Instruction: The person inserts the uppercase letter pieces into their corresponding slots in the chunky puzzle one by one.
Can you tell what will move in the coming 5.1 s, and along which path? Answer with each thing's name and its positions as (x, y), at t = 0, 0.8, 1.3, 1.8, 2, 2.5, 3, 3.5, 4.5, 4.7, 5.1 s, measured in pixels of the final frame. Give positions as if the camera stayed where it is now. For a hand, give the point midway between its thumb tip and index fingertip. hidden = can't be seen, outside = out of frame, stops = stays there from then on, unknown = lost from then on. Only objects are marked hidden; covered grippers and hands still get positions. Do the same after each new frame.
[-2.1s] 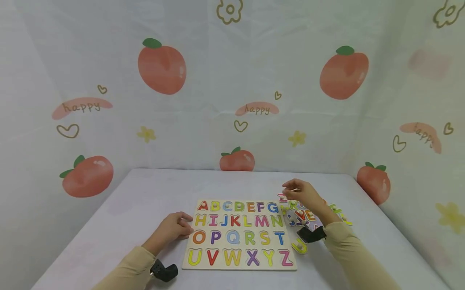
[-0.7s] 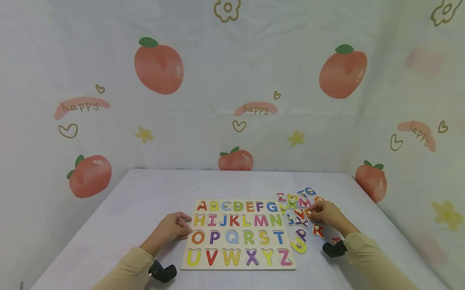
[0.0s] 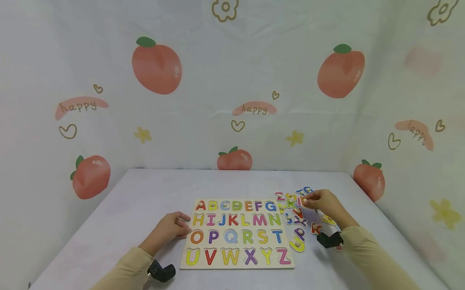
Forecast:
orange letter E piece: (303, 201) (254, 199) (248, 205) stops
right hand: (304, 204) (253, 201) (246, 207) (246, 208) (245, 208) (247, 205) (270, 194) (293, 204) (321, 213) (320, 205) (316, 206)

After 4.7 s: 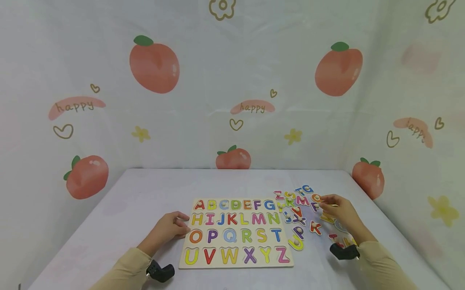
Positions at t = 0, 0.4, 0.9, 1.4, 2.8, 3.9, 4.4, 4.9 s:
purple letter F piece: (315, 206) (315, 206) (315, 206) (295, 194) (256, 205) stops
right hand: (319, 204) (315, 205) (316, 209) (295, 195) (255, 206) (282, 188) (310, 185) (314, 182)

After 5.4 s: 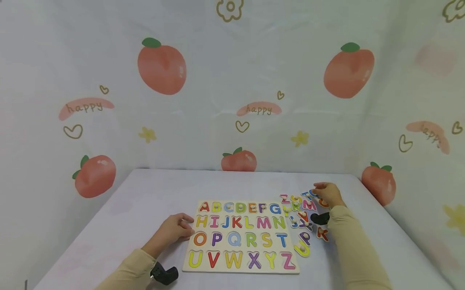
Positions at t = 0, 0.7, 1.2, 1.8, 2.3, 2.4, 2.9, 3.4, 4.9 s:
blue letter G piece: (314, 193) (315, 190) (304, 185) (278, 202) (274, 208) stops
right hand: (314, 190) (315, 191) (302, 185) (276, 203) (273, 209) (273, 209) (272, 210) (272, 210) (332, 215)

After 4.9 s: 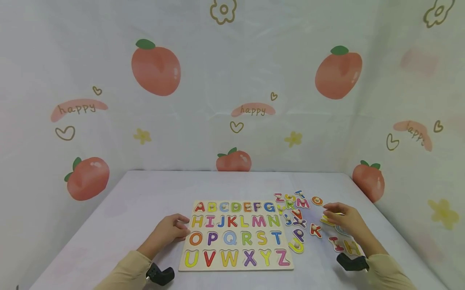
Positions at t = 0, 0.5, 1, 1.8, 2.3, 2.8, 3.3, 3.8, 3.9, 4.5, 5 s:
yellow letter H piece: (352, 247) (352, 247) (349, 243) (346, 236) (295, 205) (240, 201) (206, 208) (195, 220) stops
right hand: (324, 212) (343, 220) unknown

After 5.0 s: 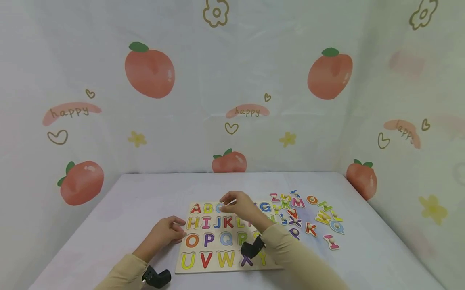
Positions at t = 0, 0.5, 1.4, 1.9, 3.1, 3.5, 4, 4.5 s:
pink letter I piece: (331, 242) (331, 242) (331, 242) (332, 241) (286, 201) (245, 198) (211, 210) (205, 221)
right hand: (218, 207) (280, 194) (320, 222) (330, 241) (285, 207) (243, 204) (209, 214) (201, 225)

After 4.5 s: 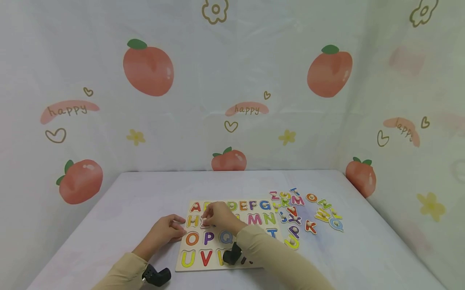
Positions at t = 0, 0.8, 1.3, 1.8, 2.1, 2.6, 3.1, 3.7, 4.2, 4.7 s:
blue letter J piece: (283, 217) (283, 217) (283, 217) (283, 217) (283, 217) (283, 217) (283, 217) (273, 205) (242, 207) (219, 219)
right hand: (201, 223) (201, 224) (227, 208) (289, 198) (293, 205) (282, 214) (282, 218) (271, 205) (241, 208) (219, 218)

